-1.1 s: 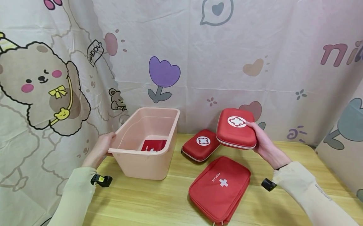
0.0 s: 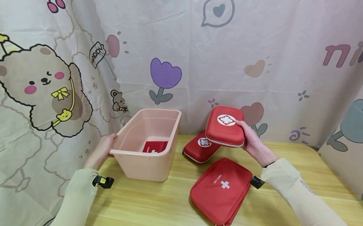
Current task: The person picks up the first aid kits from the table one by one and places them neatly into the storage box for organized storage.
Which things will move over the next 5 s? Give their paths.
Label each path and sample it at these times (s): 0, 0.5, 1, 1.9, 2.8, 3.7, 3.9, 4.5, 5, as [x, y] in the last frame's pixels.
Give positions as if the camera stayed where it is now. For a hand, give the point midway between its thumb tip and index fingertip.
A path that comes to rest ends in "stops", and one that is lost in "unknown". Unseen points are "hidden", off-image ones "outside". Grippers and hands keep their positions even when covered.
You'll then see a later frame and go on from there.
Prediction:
red hard-shell first aid case with round white emblem: [225, 126] [217, 124] [212, 123] [202, 120] [188, 116] [175, 114] [173, 113] [168, 113] [162, 116]
right hand: [232, 121] [224, 121] [219, 120] [209, 117] [194, 113] [181, 109] [179, 109] [173, 109] [166, 111]

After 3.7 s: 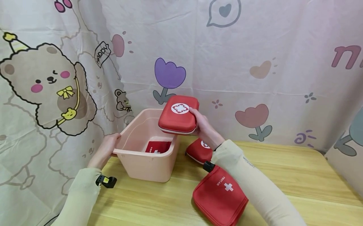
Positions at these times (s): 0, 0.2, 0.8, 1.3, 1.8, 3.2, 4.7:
red hard-shell first aid case with round white emblem: [179, 114] [176, 113] [172, 113] [166, 117] [159, 116] [155, 126] [156, 138]
right hand: [185, 110] [183, 109] [177, 109] [170, 111] [163, 109] [155, 118] [152, 132]

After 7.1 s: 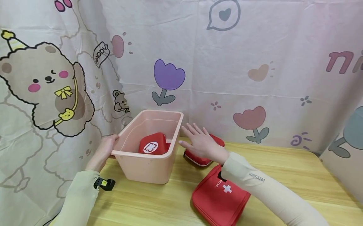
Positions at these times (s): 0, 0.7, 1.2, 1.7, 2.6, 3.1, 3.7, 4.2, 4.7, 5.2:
red soft first aid pouch with white cross: [222, 195] [222, 195] [222, 195] [224, 196] [226, 194] [233, 192] stops

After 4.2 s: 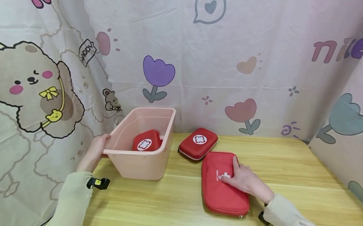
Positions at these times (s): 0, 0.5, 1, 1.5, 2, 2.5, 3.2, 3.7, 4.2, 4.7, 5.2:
red soft first aid pouch with white cross: [225, 183] [225, 184] [224, 186] [223, 185] [221, 181] [221, 169] [218, 159] [218, 153] [217, 146] [213, 139] [208, 134]
right hand: [225, 169] [225, 171] [223, 175] [224, 172] [223, 169] [225, 158] [224, 148] [224, 142] [224, 136] [221, 129] [217, 124]

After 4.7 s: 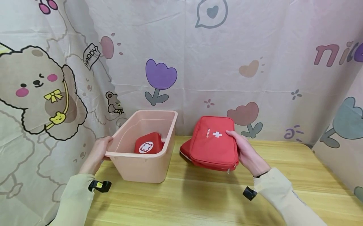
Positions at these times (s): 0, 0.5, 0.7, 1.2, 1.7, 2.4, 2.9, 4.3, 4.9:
red soft first aid pouch with white cross: [214, 142] [210, 137] [208, 134] [206, 130] [200, 127] [188, 124] [180, 124] [161, 122] [154, 121]
right hand: [223, 132] [219, 127] [219, 124] [216, 119] [210, 117] [198, 115] [190, 113] [171, 111] [163, 110]

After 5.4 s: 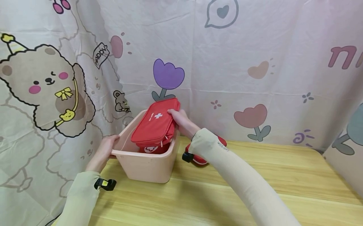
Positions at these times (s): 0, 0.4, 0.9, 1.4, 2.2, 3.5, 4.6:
red soft first aid pouch with white cross: [156, 122] [153, 127] [151, 130] [149, 133] [151, 142] stops
right hand: [165, 111] [160, 114] [153, 119] [149, 125] [149, 129] unknown

